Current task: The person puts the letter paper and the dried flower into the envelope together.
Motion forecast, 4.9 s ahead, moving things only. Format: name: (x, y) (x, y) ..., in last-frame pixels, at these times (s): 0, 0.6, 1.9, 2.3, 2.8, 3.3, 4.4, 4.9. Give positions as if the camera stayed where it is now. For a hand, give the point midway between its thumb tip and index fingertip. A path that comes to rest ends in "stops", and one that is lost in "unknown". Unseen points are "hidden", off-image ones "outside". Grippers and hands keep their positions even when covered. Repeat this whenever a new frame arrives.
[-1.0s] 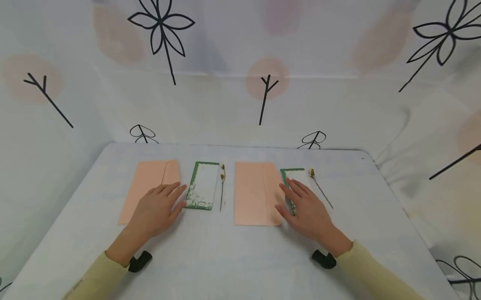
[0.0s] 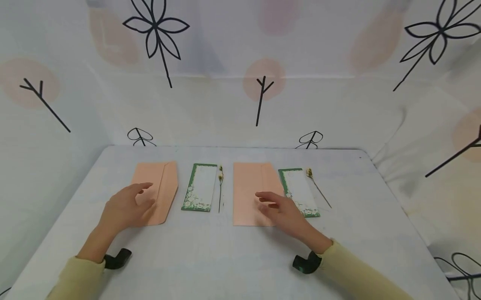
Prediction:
left hand: (157, 193) (162, 201) (167, 198) (167, 198) (166, 198) (166, 198) (166, 192) (166, 193)
right hand: (264, 201) (242, 201) (183, 191) (171, 191) (168, 200) (168, 204) stops

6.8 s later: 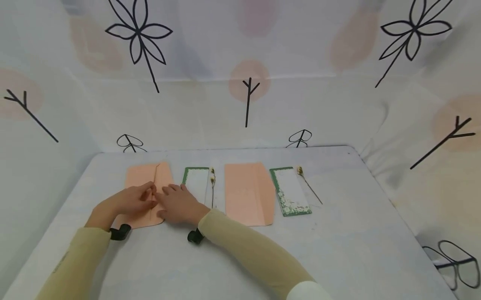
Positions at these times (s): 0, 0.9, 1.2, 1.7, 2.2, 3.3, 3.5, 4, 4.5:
right hand: (162, 205) (196, 184) (202, 187) (201, 190) (195, 189) (199, 189) (201, 188) (204, 191) (206, 185)

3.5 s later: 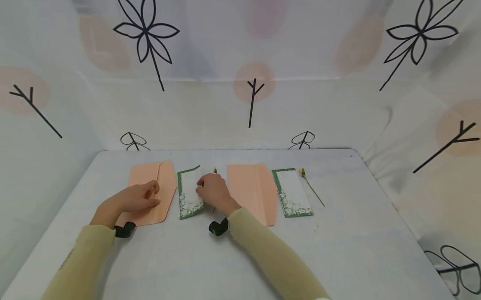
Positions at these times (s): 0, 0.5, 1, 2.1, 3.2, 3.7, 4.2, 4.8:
green-bordered letter paper: (191, 193) (192, 192) (194, 188) (176, 181) (165, 191) (163, 193) stops
right hand: (203, 187) (206, 190) (208, 184) (192, 178) (179, 185) (177, 188) (174, 192) (174, 193)

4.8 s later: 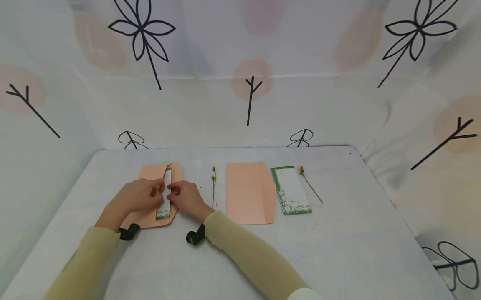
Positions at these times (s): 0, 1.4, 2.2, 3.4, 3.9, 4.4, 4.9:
dried flower with two buds: (213, 188) (213, 188) (213, 188) (213, 188) (212, 189) (199, 198) (200, 191)
right hand: (173, 192) (171, 187) (178, 190) (215, 196) (214, 199) (216, 196) (216, 195)

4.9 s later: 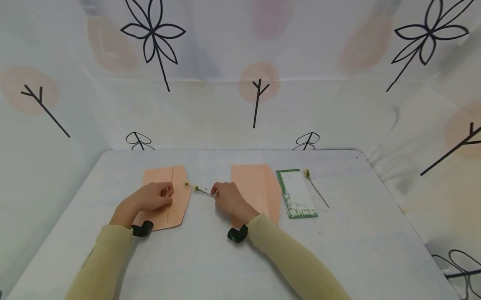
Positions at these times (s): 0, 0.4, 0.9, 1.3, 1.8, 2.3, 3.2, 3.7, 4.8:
dried flower with two buds: (205, 193) (205, 191) (204, 189) (203, 184) (201, 184) (190, 187) (174, 191) (173, 191) (166, 194)
right hand: (221, 197) (221, 194) (221, 193) (217, 189) (209, 190) (195, 194) (180, 196) (179, 197) (174, 198)

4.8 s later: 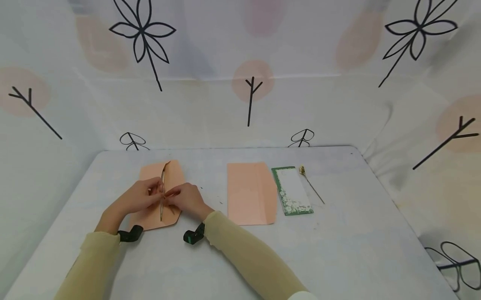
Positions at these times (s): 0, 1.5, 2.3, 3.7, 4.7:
left hand: (168, 195) (168, 194) (170, 196) (175, 203) (175, 203)
right hand: (170, 199) (171, 211) (173, 212) (187, 210) (213, 204)

